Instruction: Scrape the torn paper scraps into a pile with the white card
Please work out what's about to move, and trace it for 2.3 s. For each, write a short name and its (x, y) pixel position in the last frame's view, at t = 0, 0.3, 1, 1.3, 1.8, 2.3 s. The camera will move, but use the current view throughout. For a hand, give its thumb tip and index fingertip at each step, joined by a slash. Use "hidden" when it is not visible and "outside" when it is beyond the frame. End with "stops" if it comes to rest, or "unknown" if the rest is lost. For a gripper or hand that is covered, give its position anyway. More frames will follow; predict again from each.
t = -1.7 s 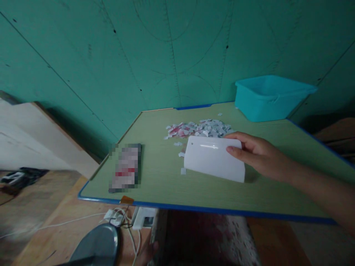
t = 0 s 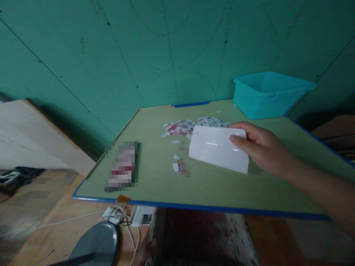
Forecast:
white plastic card: (219, 149) (221, 157) (219, 159) (216, 165) (214, 156) (220, 151)
left hand: (149, 232)/(145, 218) (155, 235)/(153, 233) (153, 235)/(153, 233) (155, 235)/(155, 235) (156, 235)/(156, 236) (157, 235)/(159, 227)
right hand: (229, 137)/(224, 135) (227, 142)/(223, 141) (227, 145)/(221, 143) (224, 150)/(217, 146) (225, 143)/(219, 141) (229, 138)/(225, 137)

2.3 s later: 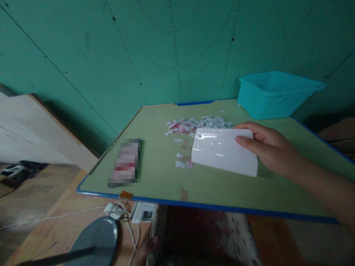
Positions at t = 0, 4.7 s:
white plastic card: (224, 151) (231, 141)
pile of torn paper scraps: (199, 124) (186, 131)
left hand: (158, 231)/(159, 224) (157, 243)/(151, 239)
right hand: (234, 138)/(229, 136) (249, 131)/(242, 128)

